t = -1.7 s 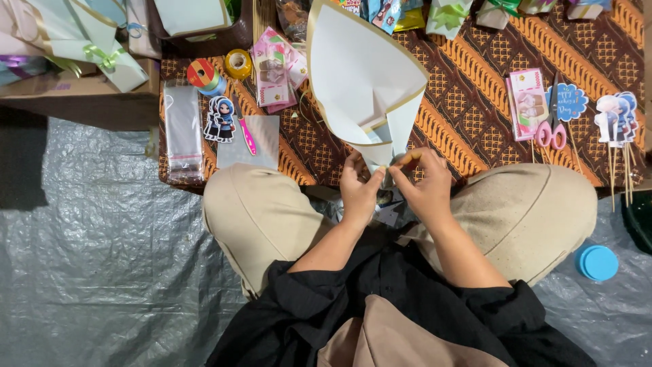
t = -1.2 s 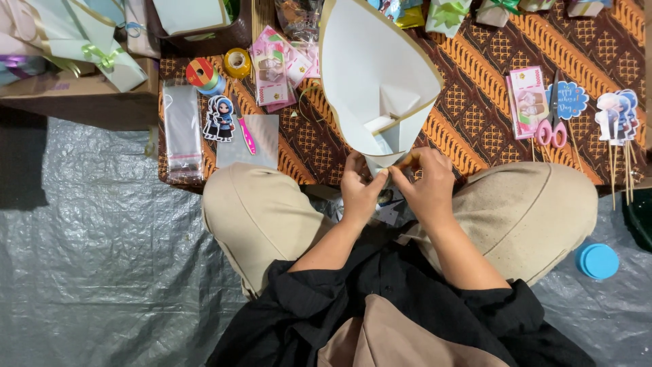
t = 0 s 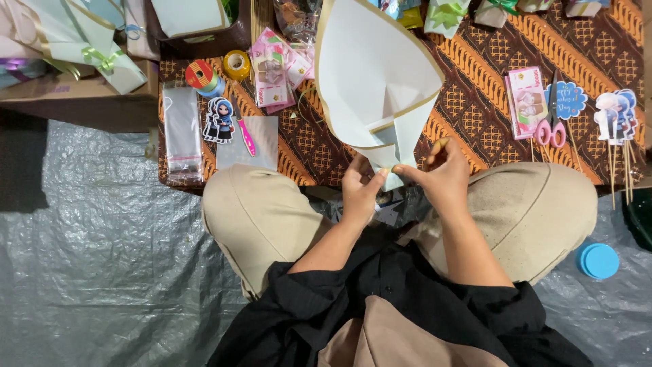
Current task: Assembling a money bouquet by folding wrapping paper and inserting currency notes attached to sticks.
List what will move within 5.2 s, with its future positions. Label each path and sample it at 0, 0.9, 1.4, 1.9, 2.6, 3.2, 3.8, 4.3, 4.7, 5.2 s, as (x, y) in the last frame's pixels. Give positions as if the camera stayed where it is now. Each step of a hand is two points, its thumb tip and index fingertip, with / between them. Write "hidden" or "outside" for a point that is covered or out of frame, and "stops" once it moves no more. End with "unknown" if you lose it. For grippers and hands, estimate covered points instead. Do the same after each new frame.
pale blue gold-edged paper bouquet cone: (379, 94) (387, 88) (393, 89) (396, 92) (226, 113) (137, 202) (205, 123) (381, 43) (395, 52) (386, 64)
blue tape dispenser: hidden hidden hidden hidden (377, 166) (404, 145) (412, 153) (449, 95) stops
left hand: (389, 168)/(372, 143) (387, 166)/(371, 137) (388, 167)/(373, 142) (392, 170)/(379, 147) (276, 158)/(278, 147) (193, 219)/(200, 222) (270, 169)/(249, 156) (377, 133)/(359, 109) (389, 140)/(361, 102) (393, 141)/(372, 107)
right hand: (397, 168)/(433, 156) (395, 168)/(415, 150) (389, 176)/(412, 153) (388, 163)/(405, 148) (393, 183)/(412, 148) (404, 155)/(411, 130) (393, 162)/(398, 116) (385, 146)/(388, 116) (394, 145)/(401, 110) (391, 146)/(402, 113)

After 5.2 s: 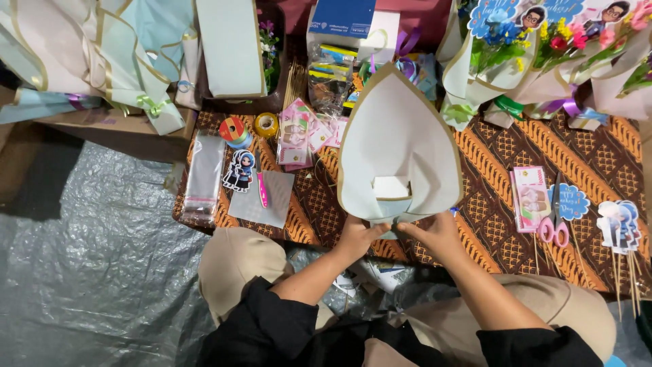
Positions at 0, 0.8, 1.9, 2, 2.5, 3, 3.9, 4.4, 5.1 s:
pale blue gold-edged paper bouquet cone: (398, 155) (413, 169) (457, 230) (457, 235) (420, 180) (432, 185) (399, 174) (396, 153) (400, 149)
left hand: (398, 225)/(381, 189) (393, 229)/(382, 193) (402, 275)/(404, 230) (398, 280)/(403, 233) (410, 250)/(387, 206) (413, 253)/(387, 209) (402, 233)/(386, 194) (393, 233)/(374, 187) (390, 227)/(379, 190)
right hand: (396, 228)/(409, 199) (396, 230)/(412, 207) (494, 188)/(502, 176) (497, 182)/(502, 179) (452, 214)/(470, 184) (433, 208)/(434, 207) (395, 237)/(402, 202) (392, 226)/(401, 195) (393, 227)/(403, 194)

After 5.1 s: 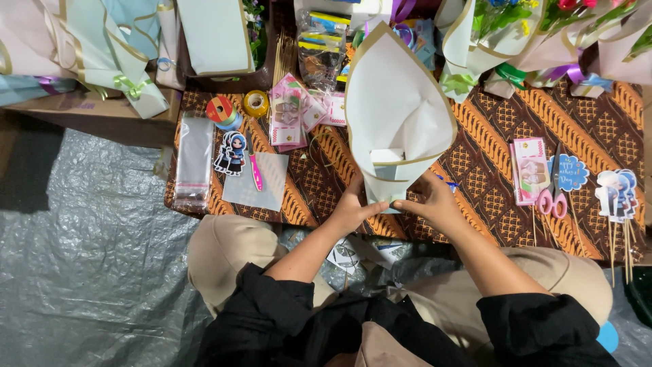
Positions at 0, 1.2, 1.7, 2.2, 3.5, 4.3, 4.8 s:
pale blue gold-edged paper bouquet cone: (397, 124) (374, 129) (385, 129) (379, 132) (392, 133) (406, 137) (416, 142)
blue tape dispenser: (447, 183) (435, 166) (447, 172) stops
left hand: (389, 206)/(376, 169) (387, 206)/(371, 175) (383, 199)/(371, 175) (373, 189)/(369, 168) (386, 202)/(368, 163) (397, 212)/(374, 171) (400, 208)/(377, 169)
right hand: (391, 207)/(401, 172) (425, 178)/(434, 148) (389, 199)/(398, 171) (383, 204)/(400, 172) (390, 201)/(404, 169) (435, 183)/(444, 160) (431, 188)/(430, 183)

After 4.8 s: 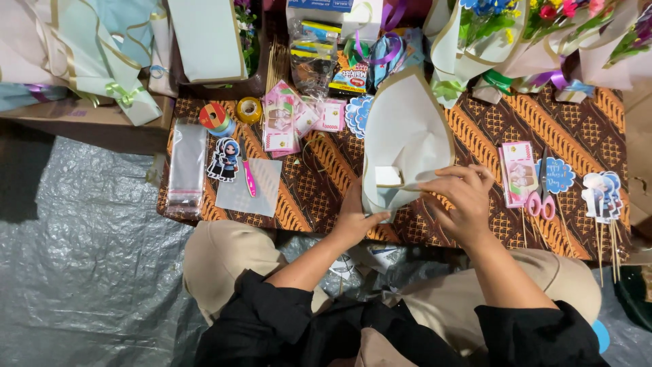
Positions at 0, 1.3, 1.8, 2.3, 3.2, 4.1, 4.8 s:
pale blue gold-edged paper bouquet cone: (405, 148) (391, 211) (386, 270) (375, 152) (373, 144) (380, 150) (384, 153)
left hand: (391, 212)/(369, 175) (318, 205)/(317, 208) (353, 229)/(370, 196) (369, 206)/(358, 197) (376, 195)/(355, 190) (381, 205)/(368, 193) (384, 213)/(374, 195)
right hand: (421, 192)/(419, 187) (454, 234)/(449, 228) (405, 234)/(386, 202) (388, 208)/(387, 199) (391, 208)/(397, 189) (560, 175)/(571, 159) (522, 225)/(554, 219)

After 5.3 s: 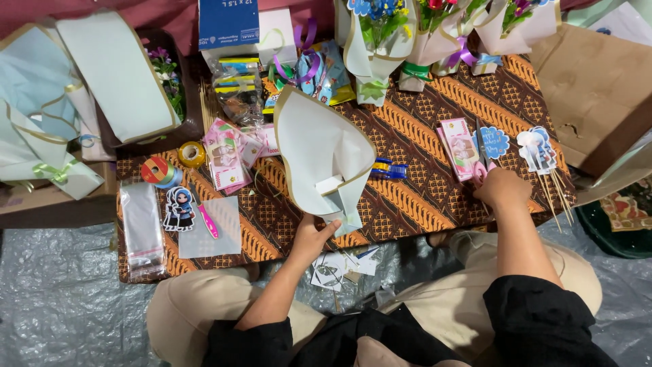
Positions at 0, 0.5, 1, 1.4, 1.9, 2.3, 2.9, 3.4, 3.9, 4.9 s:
pale blue gold-edged paper bouquet cone: (325, 163) (328, 162) (335, 163) (340, 171) (340, 172) (340, 171) (339, 171) (340, 171) (342, 165) (378, 180)
pink-handled scissors: (483, 159) (483, 159) (483, 159) (483, 159) (481, 156) (485, 153) (407, 167) (407, 139) stops
pink banknote on a stick: (461, 149) (465, 146) (464, 146) (462, 146) (460, 148) (460, 148) (460, 148) (461, 147) (472, 127) (549, 114)
left hand: (343, 220)/(321, 202) (344, 221)/(323, 202) (351, 218)/(331, 230) (343, 217)/(319, 217) (341, 219)/(317, 218) (340, 218)/(317, 218) (341, 217)/(317, 218) (342, 216)/(317, 218) (342, 223)/(318, 215) (355, 238)/(340, 209)
right hand: (474, 191)/(493, 186) (471, 194)/(486, 192) (466, 198)/(465, 200) (471, 189)/(476, 192) (468, 179)/(496, 157) (472, 167)/(498, 157) (403, 198)/(421, 180) (470, 180)/(483, 182) (480, 167)/(485, 170) (488, 137)/(494, 128)

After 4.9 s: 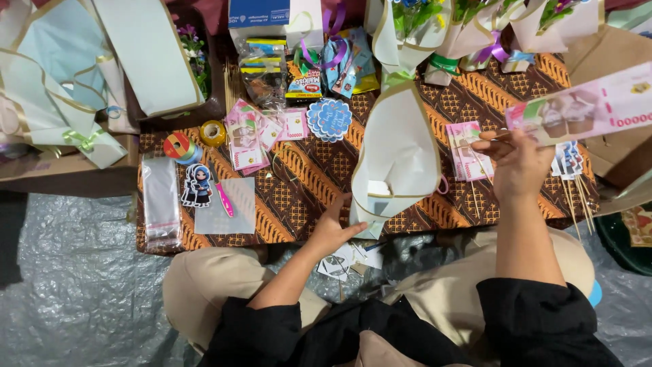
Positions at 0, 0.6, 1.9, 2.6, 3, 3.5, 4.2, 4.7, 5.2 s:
pale blue gold-edged paper bouquet cone: (395, 168) (412, 188) (407, 210) stops
pink banknote on a stick: (581, 110) (491, 129) (458, 144) (459, 144) (453, 142) (450, 143) (446, 145) (443, 147) (440, 149)
left hand: (367, 225)/(354, 195) (374, 236)/(367, 203) (371, 245)/(372, 207) (372, 245)/(372, 205) (376, 248)/(375, 208) stops
right hand: (513, 131)/(519, 123) (438, 171)/(448, 156) (418, 172)/(425, 168) (421, 170)/(429, 168) (423, 172)/(429, 172) (420, 173)/(427, 175) (415, 175)/(430, 186) (417, 183)/(430, 190) (414, 183)/(429, 190)

